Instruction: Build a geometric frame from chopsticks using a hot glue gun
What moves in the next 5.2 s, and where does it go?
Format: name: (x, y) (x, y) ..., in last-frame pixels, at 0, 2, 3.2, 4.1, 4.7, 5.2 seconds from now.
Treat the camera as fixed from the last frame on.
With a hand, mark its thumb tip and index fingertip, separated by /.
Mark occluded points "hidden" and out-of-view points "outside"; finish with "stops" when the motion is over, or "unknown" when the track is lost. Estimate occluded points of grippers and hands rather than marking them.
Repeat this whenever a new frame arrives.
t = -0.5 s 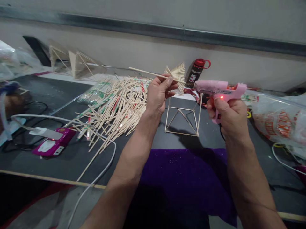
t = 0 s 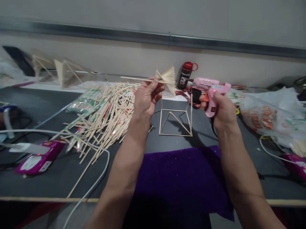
pink hot glue gun: (212, 90) (228, 114) (223, 117) stops
wooden chopstick: (148, 80) (135, 61) (181, 87) (175, 91) stops
left hand: (160, 76)/(155, 80) (161, 80)/(162, 79) (160, 109)/(162, 106) (161, 110)/(167, 107) stops
right hand: (210, 90)/(205, 96) (227, 112)/(234, 115) (166, 94)/(173, 98) (169, 98)/(169, 100) (171, 99)/(169, 102) (166, 100)/(168, 102)

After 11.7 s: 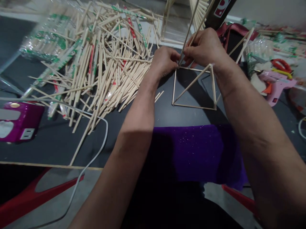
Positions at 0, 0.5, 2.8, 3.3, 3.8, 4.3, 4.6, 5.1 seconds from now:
wooden chopstick: (198, 32) hidden (195, 31) (198, 26) (195, 25) (198, 27) (197, 29) (195, 29)
left hand: (175, 68)/(181, 65) (182, 68)/(187, 64) (185, 64)/(186, 65) (177, 69)/(181, 69) (180, 59)/(178, 65) (182, 60)/(181, 59) (180, 60)/(179, 59) (181, 60)/(180, 62)

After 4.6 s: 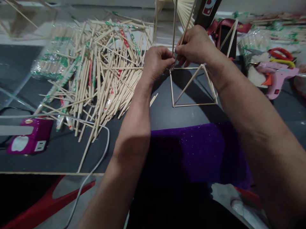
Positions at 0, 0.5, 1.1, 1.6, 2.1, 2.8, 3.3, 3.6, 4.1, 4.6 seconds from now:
wooden chopstick: (185, 31) (184, 31) (184, 30) (188, 31) (188, 32) (184, 29) (182, 27) (181, 26) (183, 20) (173, 31)
left hand: (173, 62)/(172, 62) (175, 62)/(173, 65) (175, 63)/(177, 65) (175, 64)/(177, 64) (173, 65)/(173, 66) (173, 64)/(175, 67) (174, 62)/(173, 68) (170, 62)/(172, 64) (169, 61)/(172, 61) (169, 61)/(171, 60)

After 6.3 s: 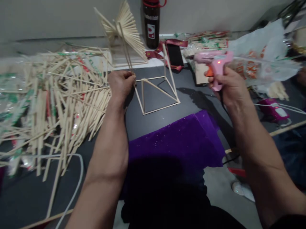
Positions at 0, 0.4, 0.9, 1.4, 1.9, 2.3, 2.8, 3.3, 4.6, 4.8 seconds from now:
pink hot glue gun: (215, 64) (202, 80) (183, 45) (152, 56) (145, 62) (142, 64) (143, 64) (144, 64) (143, 64) (142, 66)
wooden chopstick: hidden (133, 52) (133, 56) (131, 58) (123, 59) (118, 60) (117, 57) (116, 58) (113, 57) (113, 57)
right hand: (214, 81)/(213, 70) (196, 94)/(198, 92) (181, 50)/(181, 55) (153, 61)/(158, 64) (146, 70)/(152, 71) (145, 70)/(151, 74) (146, 71)/(152, 74) (148, 73)/(153, 72) (148, 71)/(148, 71) (147, 74)/(147, 73)

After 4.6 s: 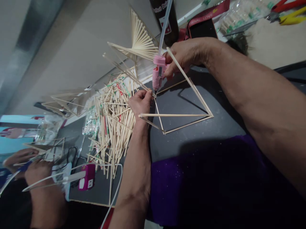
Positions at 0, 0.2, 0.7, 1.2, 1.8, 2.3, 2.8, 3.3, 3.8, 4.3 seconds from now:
pink hot glue gun: (159, 70) (159, 72) (159, 70) (158, 69) (158, 71) (159, 69) (159, 69) (157, 59) outside outside
wooden chopstick: (131, 74) (131, 74) (131, 74) (131, 74) (131, 73) (131, 73) (131, 73) (132, 73) (141, 76) (143, 71)
left hand: (149, 91)/(151, 97) (149, 91)/(151, 97) (150, 91)/(151, 97) (150, 90)/(150, 98) (151, 89)/(150, 97) (150, 90)/(150, 95) (149, 90)/(149, 96) (150, 90)/(150, 96) (151, 91)/(151, 96) (152, 87)/(154, 90)
right hand: (166, 76)/(167, 77) (166, 79)/(167, 79) (165, 77)/(165, 77) (165, 76)/(168, 76) (164, 77)/(169, 77) (164, 76)/(168, 76) (165, 77)/(168, 74) (162, 67)/(165, 70) outside outside

